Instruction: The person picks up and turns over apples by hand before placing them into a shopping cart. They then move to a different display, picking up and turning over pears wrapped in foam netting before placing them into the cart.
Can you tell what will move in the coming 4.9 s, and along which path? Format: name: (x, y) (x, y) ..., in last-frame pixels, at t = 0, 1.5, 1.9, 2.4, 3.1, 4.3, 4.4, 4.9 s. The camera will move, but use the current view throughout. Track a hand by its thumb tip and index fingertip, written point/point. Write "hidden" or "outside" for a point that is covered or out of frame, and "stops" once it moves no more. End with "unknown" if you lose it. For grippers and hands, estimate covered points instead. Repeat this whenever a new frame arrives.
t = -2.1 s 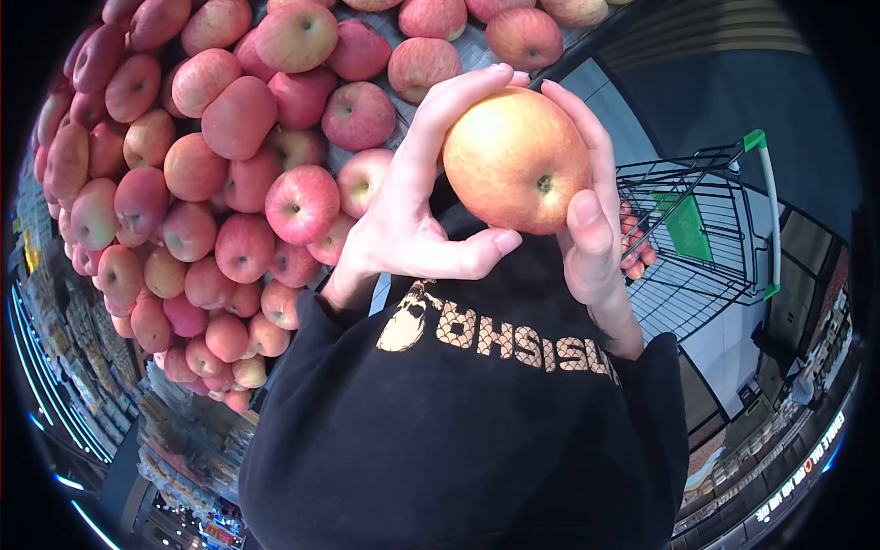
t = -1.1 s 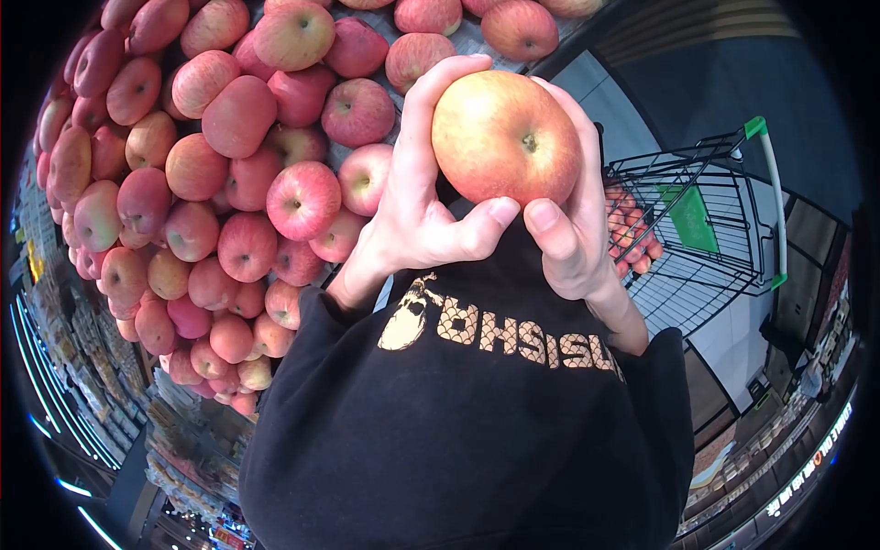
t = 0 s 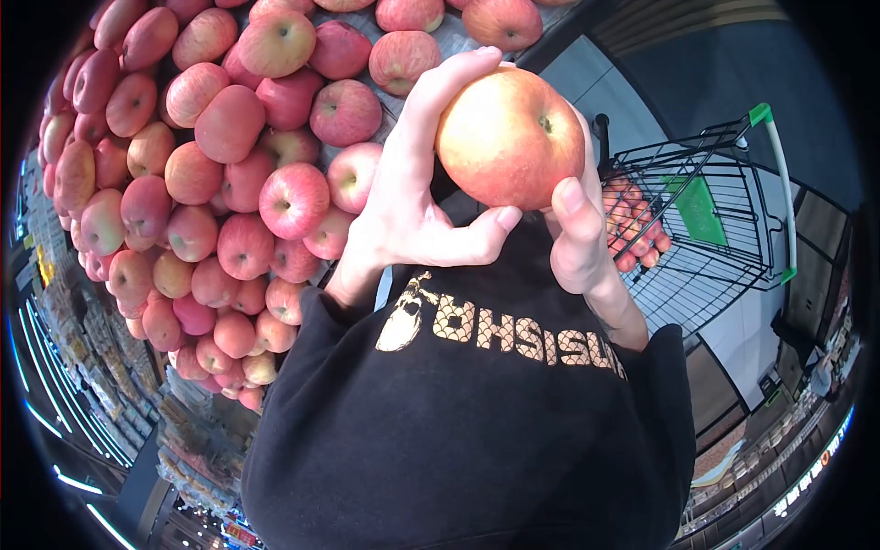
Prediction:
orange-yellow apple: (510, 140) (714, 249) (655, 289) (642, 278) stops
red streaked apple: (294, 199) hidden hidden hidden hidden (232, 238) (230, 238) (204, 257)
left hand: (516, 214)/(492, 54) (691, 264)/(716, 224) (653, 260)/(659, 255) (628, 255)/(623, 250) (656, 264)/(654, 261) (321, 227)/(247, 206) (328, 228)/(252, 200) (373, 287)/(282, 167)
right hand: (565, 181)/(533, 84) (708, 263)/(711, 238) (645, 279)/(654, 293) (643, 270)/(635, 284) (633, 268)/(632, 276) (323, 227)/(275, 164) (325, 224)/(269, 160) (357, 284)/(351, 112)

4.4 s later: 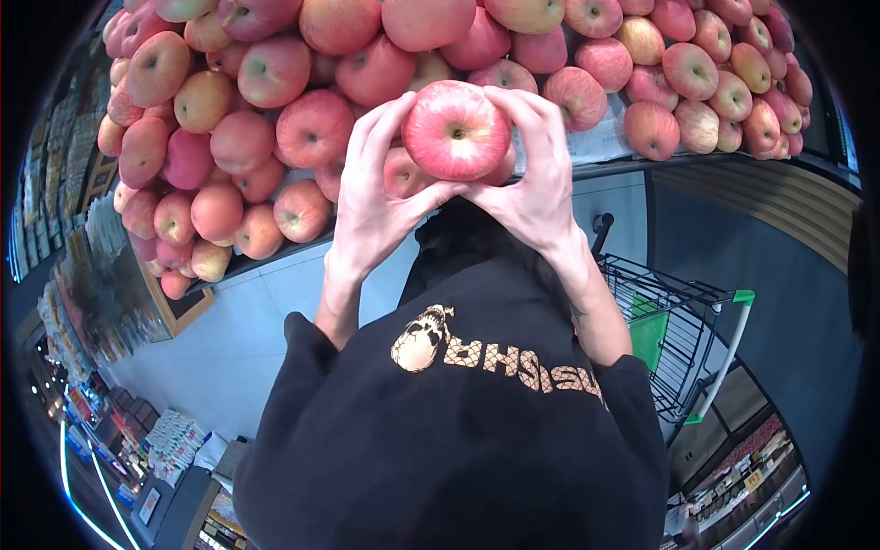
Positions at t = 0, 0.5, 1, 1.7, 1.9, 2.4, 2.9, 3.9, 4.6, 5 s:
red streaked apple: (457, 131) (625, 196) (646, 204) (699, 249) (733, 333) (610, 404) (559, 327) (624, 340) hidden hidden
pale pink apple: (496, 162) (496, 162) (496, 162) (496, 162) (496, 162) (496, 162) (496, 162) (496, 162) (496, 162) (480, 155)
left hand: (455, 183)/(407, 98) (527, 277)/(556, 129) (609, 225)/(614, 119) (655, 231)/(637, 181) (675, 291)/(679, 253) (564, 368)/(577, 364) (526, 312)/(533, 302) (622, 344)/(619, 344) (564, 214)/(579, 182) (475, 197)/(462, 119)
right hand: (458, 178)/(492, 90) (522, 268)/(611, 141) (647, 227)/(596, 174) (665, 261)/(648, 204) (661, 300)/(670, 274) (567, 352)/(571, 370) (532, 294)/(520, 297) (538, 311)/(536, 313) (630, 187)/(646, 181) (485, 196)/(505, 125)

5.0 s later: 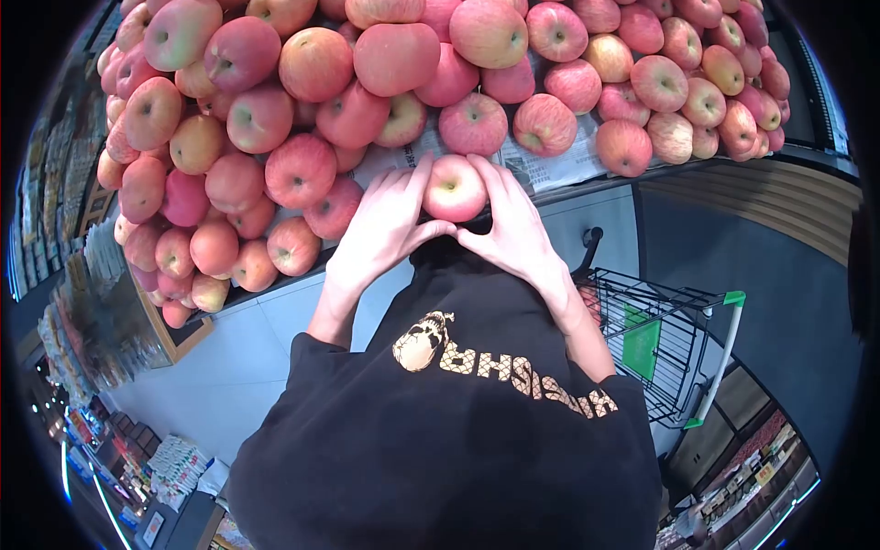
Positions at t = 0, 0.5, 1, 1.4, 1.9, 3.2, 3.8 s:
pale pink apple: (454, 188) (468, 185) (482, 185) (490, 199) (482, 195) (531, 227) (611, 348)
left hand: (451, 229)/(434, 157) (462, 224)/(448, 149) (488, 227)/(477, 141) (483, 247)/(486, 135) (494, 224)/(480, 146) (541, 264)/(543, 169) (645, 363)/(648, 353)
right hand: (460, 227)/(474, 159) (464, 228)/(495, 150) (475, 226)/(516, 150) (505, 233)/(510, 166) (525, 196)/(496, 182) (565, 264)/(548, 190) (611, 355)/(644, 381)

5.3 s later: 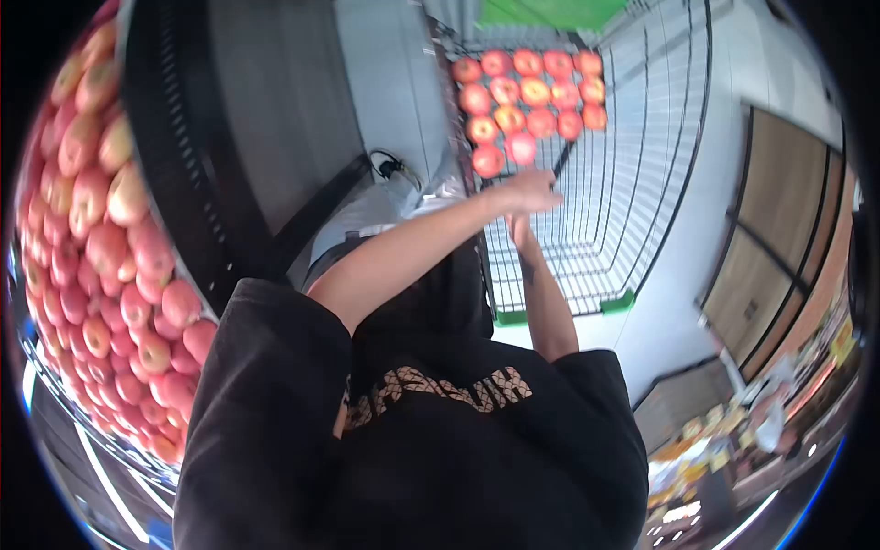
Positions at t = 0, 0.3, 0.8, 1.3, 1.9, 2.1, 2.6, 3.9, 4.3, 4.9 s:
left hand: (561, 203)/(549, 181) (390, 302)/(413, 265) (185, 376)/(175, 365) (178, 408)/(165, 415) (184, 397)/(162, 405) (184, 398)/(162, 406) (187, 398)/(163, 405) (212, 398)/(194, 399) (263, 395)/(229, 385) (248, 385)/(215, 374)
right hand: (513, 207)/(512, 205) (508, 176)/(508, 173) (162, 304)/(153, 296) (173, 377)/(143, 374) (167, 373)/(134, 371) (167, 375)/(135, 370) (164, 375)/(134, 371) (174, 375)/(134, 365) (175, 336)/(153, 323) (167, 284)/(127, 268)

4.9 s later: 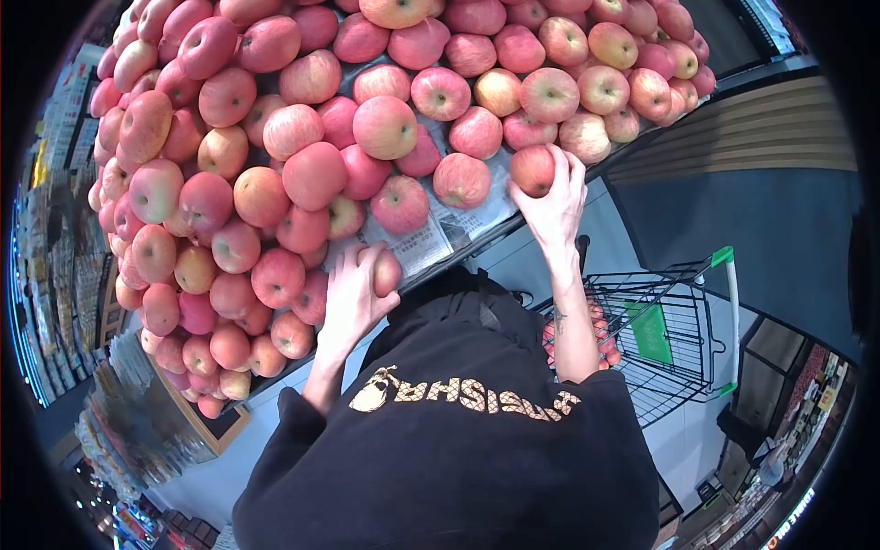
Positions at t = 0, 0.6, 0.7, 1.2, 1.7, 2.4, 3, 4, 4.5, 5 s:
pink and cream apple: (381, 271) (381, 271) (381, 271) (381, 271) (381, 271) (381, 271) (381, 271) (404, 251) (411, 255) (469, 240)
red-orange striped apple: (533, 169) (566, 184) (559, 199) (482, 238) (430, 265) (438, 266) (439, 264) (500, 254) (488, 268) (589, 306)
left hand: (389, 295)/(383, 245) (402, 281)/(383, 240) (404, 279)/(385, 239) (409, 271)/(391, 237) (412, 267)/(411, 225) (450, 310)/(411, 225) (439, 289)/(417, 234) (343, 245)/(398, 220) (433, 294)/(392, 229) (548, 316)/(543, 236)
right hand: (514, 186)/(552, 145) (600, 184)/(575, 163) (610, 193)/(551, 172) (461, 270)/(503, 195) (428, 300)/(437, 230) (428, 308)/(458, 226) (429, 296)/(447, 229) (537, 262)/(478, 217) (464, 294)/(494, 233) (620, 315)/(589, 281)

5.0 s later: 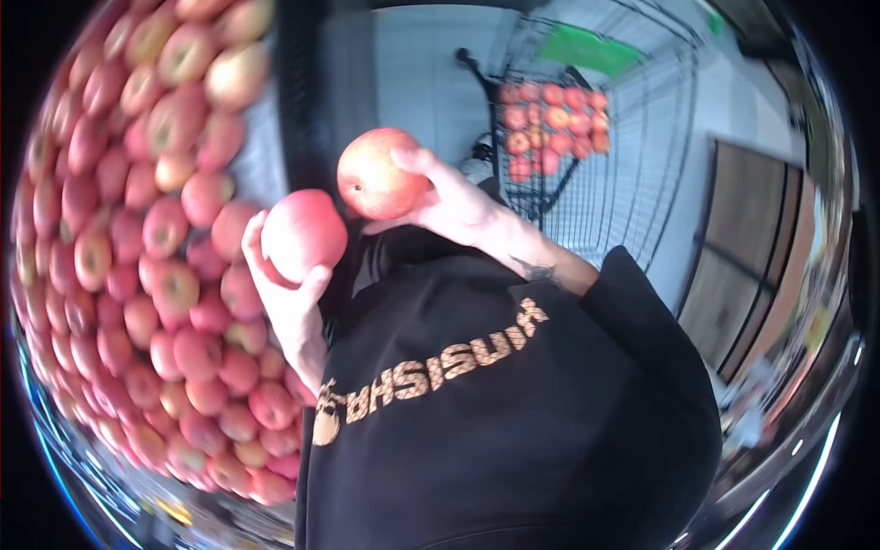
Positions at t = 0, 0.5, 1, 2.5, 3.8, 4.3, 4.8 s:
pink and cream apple: (304, 235) (621, 167) (572, 178) hidden hidden hidden hidden
red-orange striped apple: (382, 173) (605, 181) (594, 170) hidden hidden hidden hidden
pink striped apple: (234, 235) (234, 235) (234, 235) (234, 235) (246, 200) (250, 212) (233, 204)
dusky red apple: (230, 306) (230, 306) (230, 306) (230, 306) (242, 305) (252, 302) (252, 297)
left hand: (329, 264)/(263, 209) (609, 183)/(629, 157) (561, 181)/(575, 178) (301, 229)/(285, 204) (271, 290)/(224, 300) (284, 285)/(233, 292) (286, 286)/(228, 283)
right hand: (401, 143)/(362, 150) (616, 173)/(606, 184) (585, 162)/(600, 175) (435, 71)/(443, 47) (231, 238)/(228, 189) (226, 230)/(232, 205) (213, 228)/(209, 191)

